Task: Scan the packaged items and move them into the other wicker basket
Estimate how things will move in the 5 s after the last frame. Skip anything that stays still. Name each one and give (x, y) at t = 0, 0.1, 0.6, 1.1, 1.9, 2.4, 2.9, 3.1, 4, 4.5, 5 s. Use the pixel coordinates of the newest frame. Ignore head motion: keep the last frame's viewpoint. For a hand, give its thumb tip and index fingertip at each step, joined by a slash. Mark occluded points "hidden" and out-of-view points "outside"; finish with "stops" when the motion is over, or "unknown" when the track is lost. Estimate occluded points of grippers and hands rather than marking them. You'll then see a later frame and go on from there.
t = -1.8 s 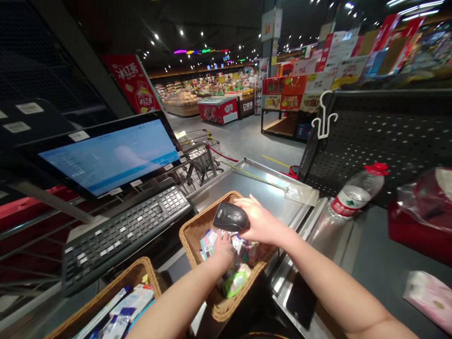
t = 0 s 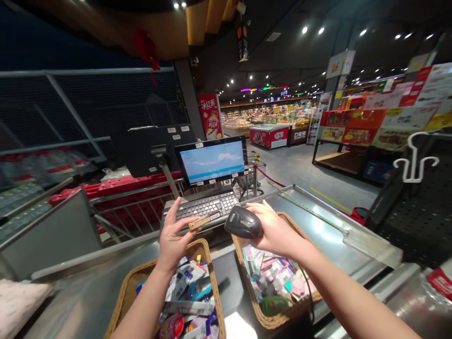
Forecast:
black barcode scanner: (243, 223) (236, 225) (213, 243) (201, 260) (246, 243) (302, 232) (313, 229) (313, 229) (305, 224) (258, 224) (239, 238)
slim brown packaged item: (204, 221) (197, 223) (168, 237) (169, 268) hidden hidden hidden hidden hidden hidden hidden
pale yellow hair clip pack: hidden hidden hidden hidden hidden hidden hidden hidden (276, 228) (228, 212) (206, 218)
left hand: (195, 225)/(197, 219) (188, 227)/(190, 221) (158, 243)/(162, 236) (160, 274)/(164, 266) (196, 270)/(199, 259) unknown
right hand: (255, 237)/(241, 221) (248, 239)/(234, 223) (228, 258)/(213, 244) (217, 275)/(201, 260) (257, 259)/(243, 242) (308, 249)/(298, 227) (321, 246)/(311, 223) (319, 244)/(310, 221) (308, 240)/(304, 218) (267, 243)/(256, 223) (254, 259)/(237, 239)

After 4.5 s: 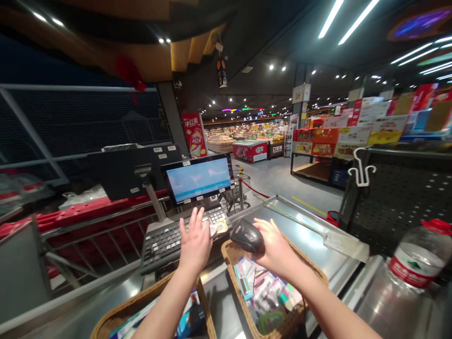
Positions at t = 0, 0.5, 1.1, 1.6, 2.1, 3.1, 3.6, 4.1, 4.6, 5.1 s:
black barcode scanner: (247, 236) (231, 252) (218, 268) (209, 283) (209, 291) (300, 245) (304, 240) (302, 242) (288, 236) (242, 236)
pale yellow hair clip pack: (218, 227) (202, 232) (187, 245) (180, 275) (179, 309) (184, 303) stops
pink and yellow hair clip pack: hidden hidden hidden hidden hidden hidden hidden (272, 251) (257, 244) (202, 233)
left hand: (211, 231)/(210, 229) (188, 242)/(190, 236) (169, 261)/(172, 249) (162, 291)/(166, 280) (158, 335)/(164, 312) unknown
right hand: (257, 254)/(246, 235) (247, 272)/(229, 254) (234, 289)/(219, 276) (224, 302)/(207, 283) (224, 310)/(208, 296) (307, 262)/(296, 238) (313, 255)/(300, 234) (308, 257)/(298, 235) (293, 252)/(286, 230) (254, 253)/(240, 235)

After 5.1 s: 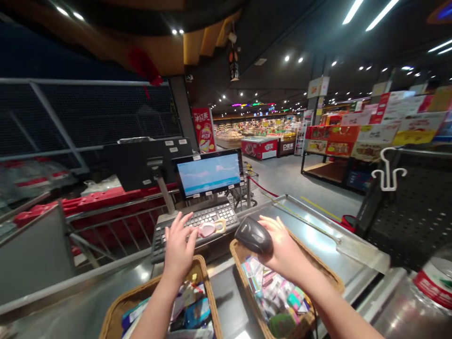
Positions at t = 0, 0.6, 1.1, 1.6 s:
black barcode scanner: (254, 235) (218, 259) (210, 268) (195, 282)
pink and yellow hair clip pack: (211, 229) (179, 244) (169, 250) (156, 274)
left hand: (197, 229)/(200, 237) (159, 249)/(165, 257) (148, 258)/(156, 265) (134, 283)/(142, 292)
right hand: (266, 255)/(251, 234) (234, 278)/(216, 261) (225, 288)/(208, 271) (210, 301)/(194, 286)

